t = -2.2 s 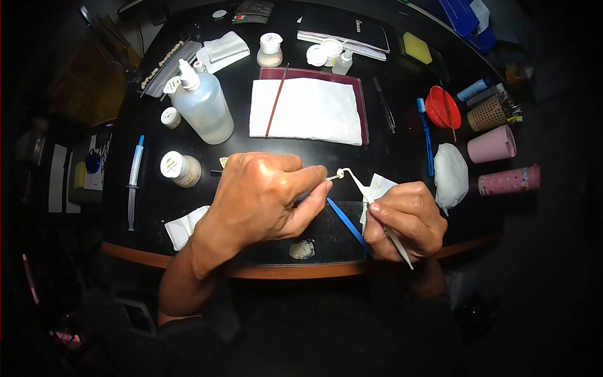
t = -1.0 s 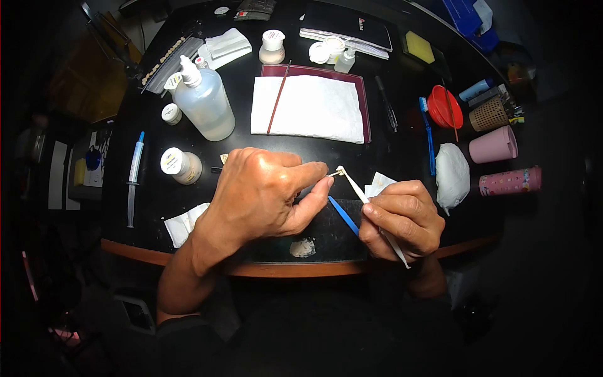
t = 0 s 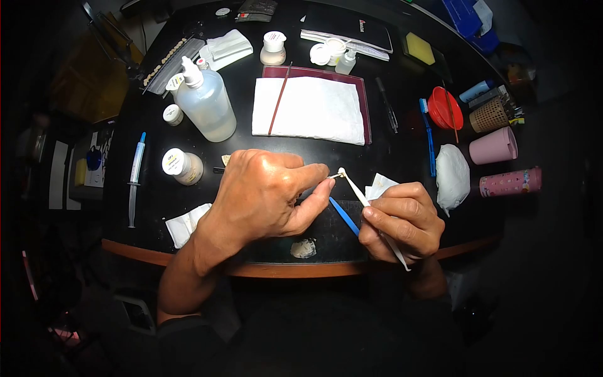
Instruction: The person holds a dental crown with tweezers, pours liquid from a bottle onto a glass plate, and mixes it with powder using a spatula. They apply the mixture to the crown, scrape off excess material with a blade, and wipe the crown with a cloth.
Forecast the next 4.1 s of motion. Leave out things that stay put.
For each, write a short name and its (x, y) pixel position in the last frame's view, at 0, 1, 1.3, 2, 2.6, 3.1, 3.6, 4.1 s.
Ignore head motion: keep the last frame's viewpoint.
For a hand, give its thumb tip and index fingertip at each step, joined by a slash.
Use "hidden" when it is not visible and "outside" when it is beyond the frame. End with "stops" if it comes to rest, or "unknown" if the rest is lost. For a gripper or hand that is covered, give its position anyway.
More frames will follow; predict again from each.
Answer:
metal tweezers: (331, 176) (332, 186) (322, 162) (304, 140) (312, 168) (314, 168) (322, 177) (330, 185)
small white dental crown: (341, 172) (351, 181) (332, 138) hidden hidden hidden hidden hidden
white double-ended dental spatula: (377, 218) (399, 232) (410, 222) (448, 149) (442, 236) (443, 237) (418, 259) (391, 228)
flat metal blade knife: hidden hidden hidden hidden (423, 214) (426, 216) (348, 258) (318, 243)
left hand: (326, 181)/(312, 183) (335, 193)/(335, 185) (326, 168)/(335, 169) (303, 150)/(319, 135) (323, 155)/(329, 142) (326, 157)/(328, 146) (334, 163)/(329, 153) (343, 179)/(337, 166)
right hand: (363, 217)/(366, 209) (383, 229)/(394, 228) (400, 216)/(409, 213) (433, 136)/(435, 136) (429, 229)/(433, 230) (430, 235)/(434, 240) (382, 253)/(405, 267) (349, 232)/(385, 240)

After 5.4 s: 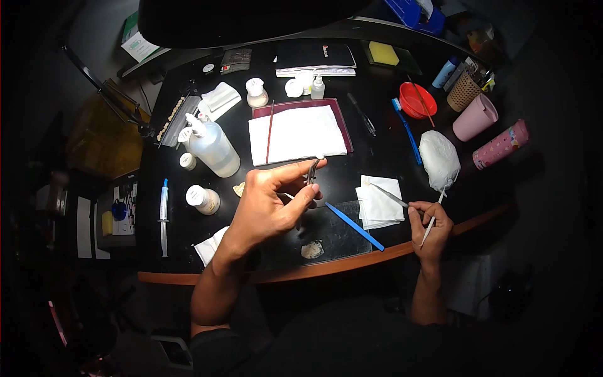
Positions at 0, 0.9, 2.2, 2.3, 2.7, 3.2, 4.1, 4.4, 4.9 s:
metal tweezers: (310, 179) (311, 180) (317, 192) (315, 193) (308, 180) (317, 174) (326, 174) (319, 180) (321, 185)
small white dental crown: (319, 156) (329, 162) hidden hidden (323, 158) (333, 167) (341, 180) (332, 188) (332, 191)
white double-ended dental spatula: (433, 217) (427, 215) (384, 207) (392, 204) (447, 214) (437, 217) (432, 203) (405, 163) (381, 196)
flat metal blade knife: (398, 200) (394, 198) (330, 236) (344, 232) (408, 194) (400, 198) (392, 192) (392, 192) hidden
left hand: (313, 187)/(321, 161) (311, 187)/(320, 161) (322, 181)/(321, 175) (323, 182)/(322, 175) (312, 184)/(315, 162) (308, 190)/(321, 161) (310, 184)/(327, 165) (308, 182)/(330, 155) (310, 191)/(332, 152)
right hand: (413, 207)/(424, 221) (408, 209)/(419, 218) (353, 215)/(380, 218) (364, 212)/(389, 214) (430, 200)/(436, 214) (420, 205)/(428, 218) (432, 195)/(418, 186) (408, 170)/(394, 144) (369, 192)/(369, 181)

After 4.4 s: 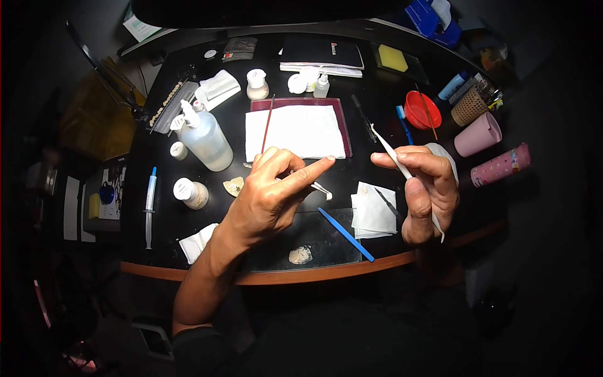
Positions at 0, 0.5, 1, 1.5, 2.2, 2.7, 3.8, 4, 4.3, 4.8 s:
metal tweezers: (316, 187) (317, 191) (320, 196) stops
white double-ended dental spatula: (411, 181) (380, 211) (377, 226) (375, 228) (372, 231) (371, 232) (370, 236) stops
left hand: (303, 187)/(330, 161) (304, 196)/(332, 158) (313, 201)/(336, 167) (316, 201)/(336, 170) (316, 202)/(336, 170) (307, 203)/(336, 168) (315, 201)/(333, 169) (309, 203)/(334, 168) stops
right hand: (412, 189)/(401, 159) (368, 205)/(370, 195) (361, 216)/(366, 211) (359, 218)/(364, 215) (358, 219)/(362, 217) (355, 222)/(360, 219) (352, 225)/(360, 221) stops

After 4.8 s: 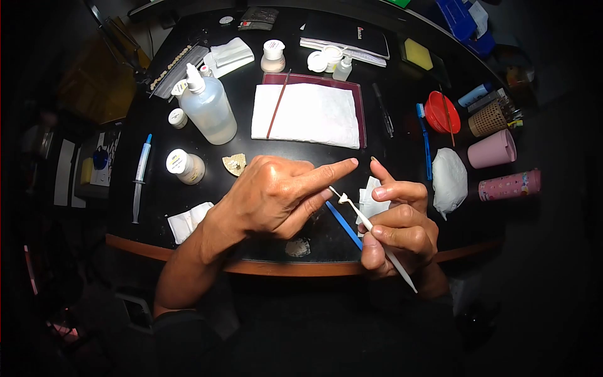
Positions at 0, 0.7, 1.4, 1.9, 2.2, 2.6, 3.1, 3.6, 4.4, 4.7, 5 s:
metal tweezers: (332, 189) (332, 189) (327, 176) (318, 162) (315, 159) (292, 157) (292, 158) (300, 132) (297, 172) (297, 170) (299, 155)
small white dental crown: (343, 199) (343, 198) (339, 177) (327, 146) (327, 144) (313, 127) (293, 105) (315, 124) (307, 111) (307, 112) (316, 115)
white double-ended dental spatula: (383, 244) (382, 245) (397, 233) (389, 205) (386, 205) (417, 207) (339, 222) (345, 212) (316, 214) (315, 224) (336, 225)
left hand: (315, 194)/(351, 159) (315, 192)/(353, 159) (320, 183)/(347, 153) (319, 167)/(335, 167) (315, 163)/(330, 172) (288, 139)/(326, 133) (275, 146)/(324, 128) (293, 139)/(315, 117) (293, 137)/(313, 151) (294, 138)/(313, 151) (296, 138)/(323, 150)
right hand: (367, 229)/(375, 230) (367, 230)/(375, 231) (382, 218)/(397, 217) (370, 188)/(381, 182) (370, 194)/(378, 187) (372, 189)/(377, 178) (328, 212)/(322, 200) (337, 208)/(334, 191) (324, 213)/(321, 200) (320, 222)/(320, 209) (329, 220)/(329, 204)

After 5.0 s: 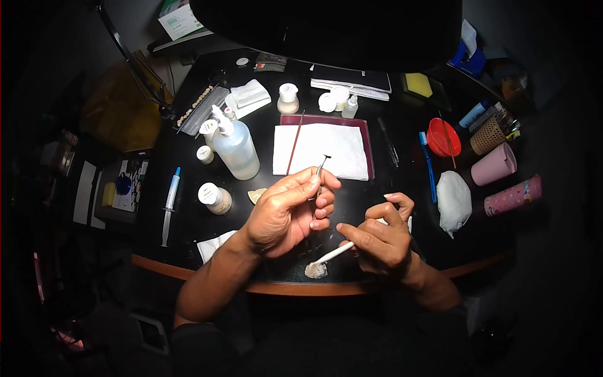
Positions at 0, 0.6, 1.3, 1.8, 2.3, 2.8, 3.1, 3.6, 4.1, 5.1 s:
metal tweezers: (316, 188) (320, 196) (314, 185) (281, 173) (177, 149) (188, 138) (182, 135) (246, 167) (275, 177) (299, 192)
white double-ended dental spatula: (349, 246) (352, 246) (389, 241) (361, 253) (369, 229) (255, 148) (287, 159) (338, 223) (349, 250) (376, 262)
large translucent squeeze bottle: (236, 148) (236, 148) (236, 148) (236, 148) (236, 148) (236, 146) (259, 152) (312, 209) (322, 236) (346, 256)
white pointed bottle cap: (220, 115) (220, 115) (220, 115) hidden hidden hidden (246, 107) (292, 175) (304, 203) (324, 229)
left hand: (313, 175)/(335, 184) (315, 178)/(349, 192) (307, 170)/(338, 182) (270, 147)/(304, 150) (189, 144)/(208, 129) (218, 137)/(206, 125) (221, 139)/(212, 124) (296, 180)/(296, 164) (320, 186)/(314, 187) (340, 230)/(324, 218)
right hand: (343, 242)/(342, 228) (344, 244)/(343, 227) (359, 241)/(362, 218) (334, 245)/(339, 241) (343, 212)/(342, 212) (222, 172)/(252, 132) (247, 168)/(280, 133) (303, 234)/(334, 204) (313, 254)/(347, 227) (334, 266)/(367, 244)

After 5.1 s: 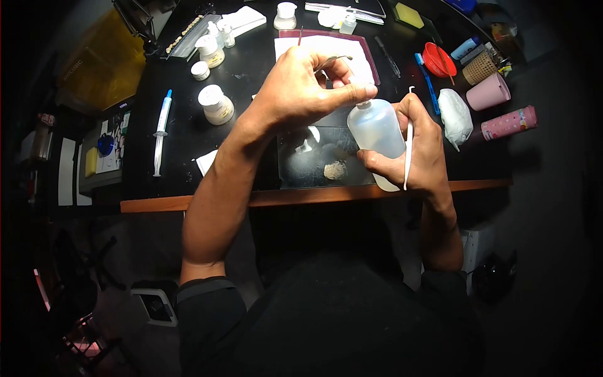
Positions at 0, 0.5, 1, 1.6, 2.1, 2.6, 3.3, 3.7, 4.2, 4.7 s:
metal tweezers: (325, 64) (323, 62) (277, 31) (272, 30) (274, 31) (286, 42) (291, 56) (290, 55) (283, 53) (275, 42)
white double-ended dental spatula: (410, 139) (404, 141) (394, 167) (377, 167) (376, 166) (423, 123) (386, 89) (385, 106) (393, 103) (385, 102)
large translucent squeeze bottle: (377, 137) (371, 135) (372, 157) (361, 162) (360, 161) (389, 118) (358, 83) (357, 91) (363, 89) (350, 89)
white pointed bottle cap: (362, 90) (357, 80) (318, 30) (308, 29) (307, 29) (325, 42) (341, 48) (342, 50) (353, 48) (358, 51)
left hand: (374, 98)/(352, 93) (374, 88)/(359, 85) (333, 45)/(322, 41) (319, 44)/(307, 39) (326, 42)/(314, 40) (330, 54)/(325, 54) (336, 60)/(332, 48) (346, 67)/(337, 45) (340, 58)/(330, 34) (328, 51)/(319, 26)
right hand: (366, 149)/(396, 123) (354, 148)/(387, 119) (383, 179)/(385, 149) (383, 160)/(369, 150) (380, 161)/(366, 151) (378, 145)/(401, 109) (352, 108)/(363, 73) (347, 118)/(368, 86) (349, 116)/(379, 87) (336, 110)/(372, 86)

